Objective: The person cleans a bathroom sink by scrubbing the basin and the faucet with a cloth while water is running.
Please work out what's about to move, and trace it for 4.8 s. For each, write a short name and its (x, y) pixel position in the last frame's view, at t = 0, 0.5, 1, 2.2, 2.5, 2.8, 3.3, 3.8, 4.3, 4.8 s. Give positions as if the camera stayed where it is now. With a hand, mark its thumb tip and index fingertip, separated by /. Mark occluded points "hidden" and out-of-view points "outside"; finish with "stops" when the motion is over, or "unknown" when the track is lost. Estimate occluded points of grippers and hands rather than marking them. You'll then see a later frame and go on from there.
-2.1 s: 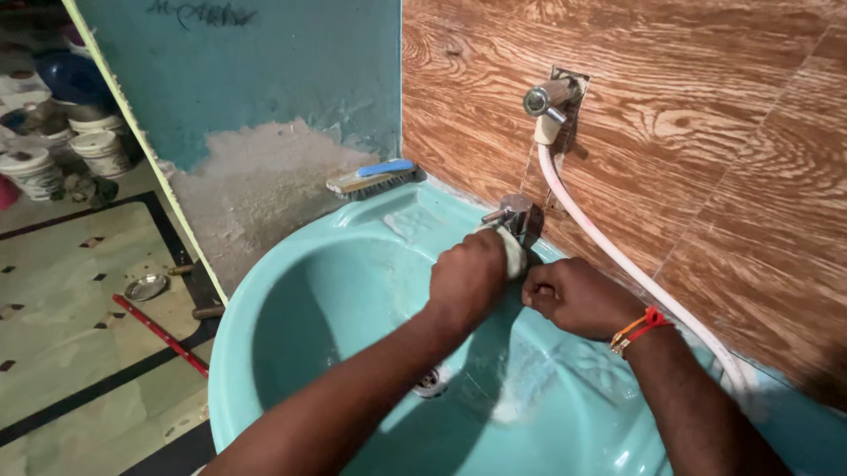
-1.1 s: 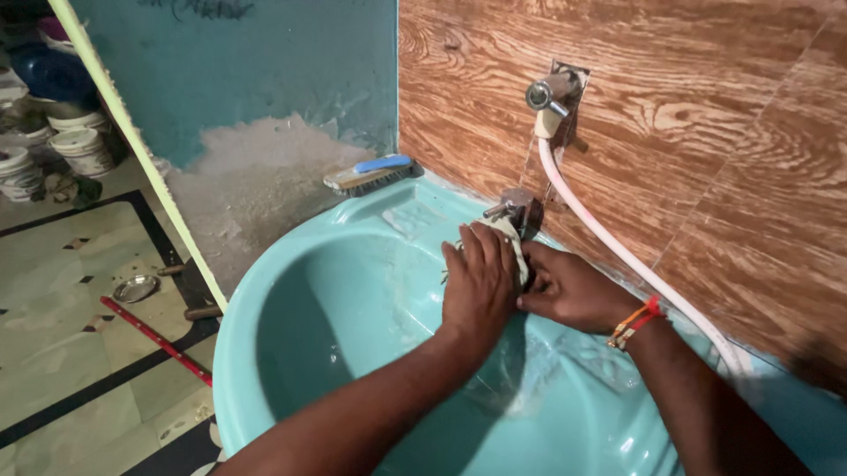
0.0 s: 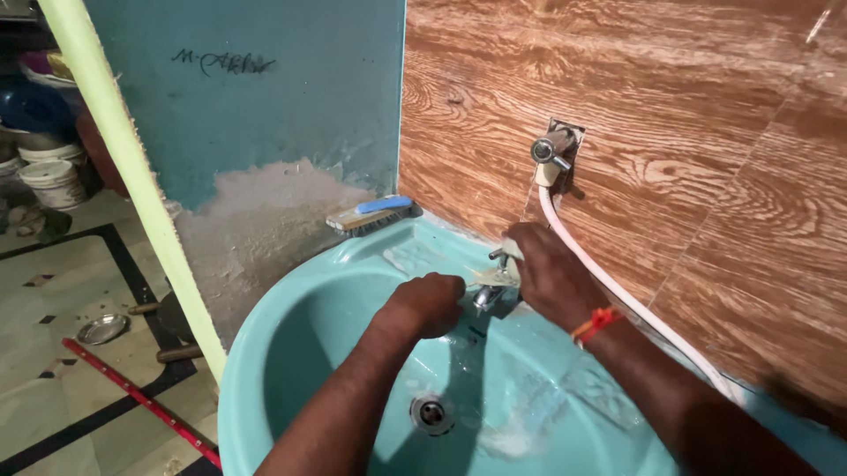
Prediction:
pale green cloth: (504, 268) (492, 237) (502, 256) (492, 318) (488, 339) (483, 366) (474, 348) (450, 322) (461, 296) (490, 254)
left hand: (452, 311)/(452, 303) (437, 335)/(431, 321) (437, 347)/(435, 333) (489, 349)/(468, 314) (497, 345)/(484, 327) (474, 363)/(486, 345) (453, 339)/(450, 333) (409, 280)/(413, 285) (453, 255)/(456, 268) (464, 230)/(505, 230)
right hand: (519, 258)/(509, 235) (485, 215)/(490, 198) (482, 228)/(481, 219) (497, 332)/(505, 324) (501, 353)/(492, 322) (490, 363)/(521, 343) (506, 365)/(511, 349) (512, 375)/(531, 367) (512, 356)/(530, 364) (531, 325)/(531, 334)

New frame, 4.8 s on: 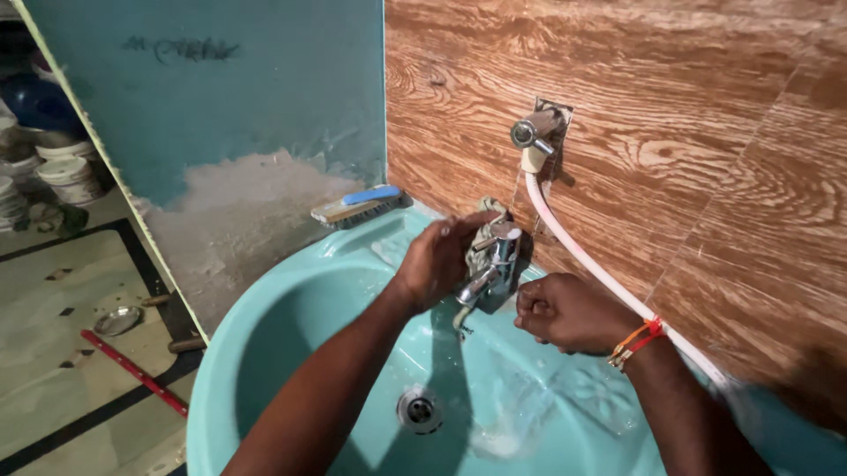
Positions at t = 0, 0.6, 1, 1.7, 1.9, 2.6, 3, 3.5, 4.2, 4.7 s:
pale green cloth: (482, 245) (476, 262) (505, 246) (467, 263) (462, 273) (467, 362) (450, 292) (501, 291) (490, 314) (484, 299)
left hand: (453, 219)/(498, 219) (443, 227)/(487, 236) (491, 190)/(530, 223) (485, 328)/(490, 281) (491, 335)/(493, 284) (488, 309)/(464, 321) (446, 251)/(454, 256) (491, 309)/(483, 280) (503, 276)/(490, 297) (459, 317)/(474, 267)
right hand: (524, 321)/(526, 329) (527, 321)/(532, 327) (529, 318)/(530, 325) (532, 322)/(532, 327) (529, 322)/(533, 327) (531, 329)/(529, 336) (530, 332)/(530, 337) (525, 330)/(532, 336) (520, 339)/(533, 343) (522, 340)/(525, 346)

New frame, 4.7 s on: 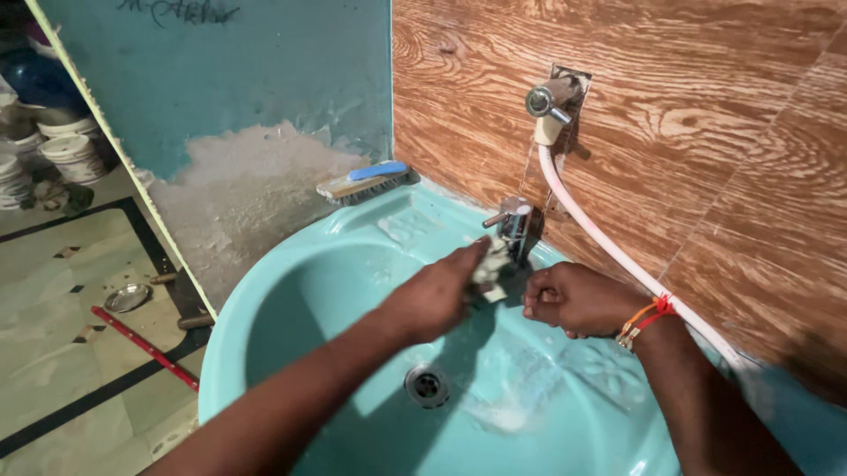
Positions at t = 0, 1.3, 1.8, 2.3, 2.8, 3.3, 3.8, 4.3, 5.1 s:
pale green cloth: (491, 270) (419, 229) (365, 239) (375, 245) (408, 261) (437, 276) (447, 269) (465, 269) (412, 245)
left hand: (465, 288)/(481, 237) (431, 236)/(424, 219) (362, 268)/(369, 233) (371, 279)/(396, 243) (419, 258)/(427, 246) (454, 271)/(470, 255) (459, 288)/(468, 273) (468, 305)/(480, 285) (391, 240)/(409, 217)
right hand: (529, 311)/(533, 317) (513, 317)/(532, 315) (514, 316)/(532, 311) (509, 315)/(534, 313) (509, 314)/(537, 312) (508, 314)/(533, 311) (512, 314)/(535, 311) (499, 322)/(520, 316) (404, 267)/(406, 248)

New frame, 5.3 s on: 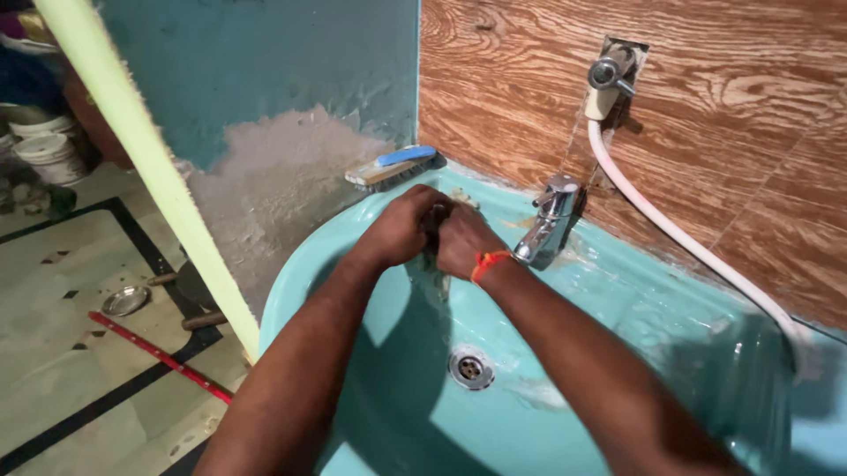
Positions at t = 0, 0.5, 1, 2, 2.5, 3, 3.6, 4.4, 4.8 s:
pale green cloth: (446, 235) (475, 240) (488, 259) (526, 320) (535, 325) (518, 339) (512, 338) (498, 348) (526, 307)
left hand: (425, 225)/(445, 204) (419, 229)/(433, 218) (425, 238)/(438, 223) (447, 254)/(462, 238) (444, 261)/(458, 239) (453, 269)/(460, 237) (457, 275)/(460, 243) stops
right hand: (437, 243)/(437, 236) (447, 251)/(473, 225) (479, 274)/(488, 231) (540, 311)/(516, 263) (549, 308)/(522, 267) (536, 330)/(510, 305) (526, 345)/(516, 333) (528, 366)/(522, 353) (557, 322)/(530, 289)

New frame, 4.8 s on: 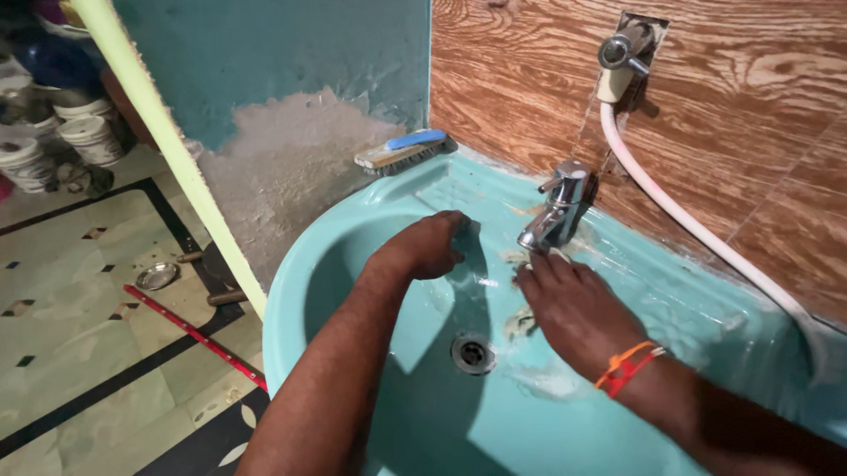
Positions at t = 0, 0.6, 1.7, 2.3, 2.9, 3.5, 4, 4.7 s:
pale green cloth: (524, 294) (622, 268) (497, 237) (590, 270) (669, 304) (599, 261) (630, 258) (643, 242)
left hand: (459, 261)/(464, 225) (462, 262)/(468, 226) (461, 258)/(469, 222) (466, 267)/(479, 226) (472, 273)/(479, 226) (473, 272)/(489, 223) (470, 279)/(485, 230) (473, 279)/(489, 223)
right hand: (554, 310)/(529, 276) (671, 256)/(665, 231) (522, 276)/(492, 252) (584, 309)/(586, 260) (625, 348)/(647, 303) (641, 292)/(599, 261) (675, 292)/(653, 267) (663, 268)/(658, 260)

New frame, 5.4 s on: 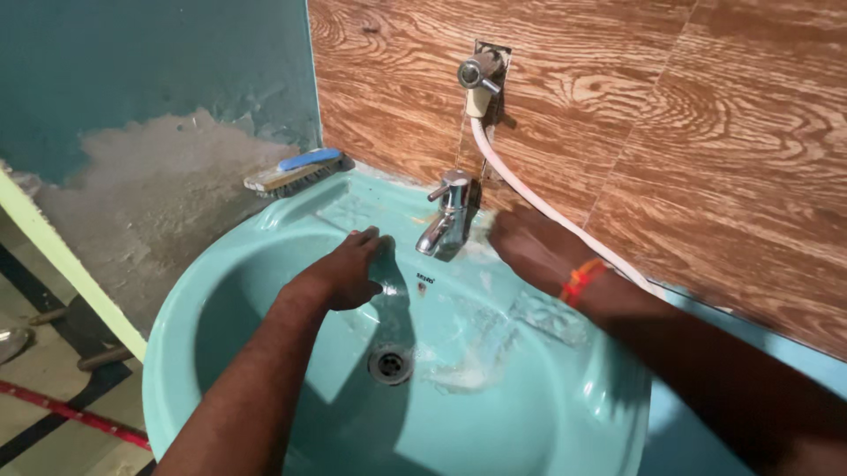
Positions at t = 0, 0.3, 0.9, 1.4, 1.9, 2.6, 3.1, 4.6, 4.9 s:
pale green cloth: (490, 227) (500, 232) (522, 256) (528, 288) (544, 291) (559, 297) (559, 294) (551, 307) (573, 325)
left hand: (378, 291)/(387, 236) (387, 293)/(399, 235) (445, 309)/(472, 265) (445, 309)/(471, 267) (444, 306)/(472, 269) (438, 308)/(466, 261) (442, 307)/(465, 263) (564, 333)/(558, 286) (585, 352)/(584, 323)
right hand: (512, 244)/(509, 236) (529, 254)/(528, 245) (561, 282)/(534, 269) (534, 327)/(522, 322) (542, 342)/(537, 331) (610, 345)/(563, 324) (558, 342)/(541, 326) (583, 266)/(562, 269) (587, 264)/(566, 267)

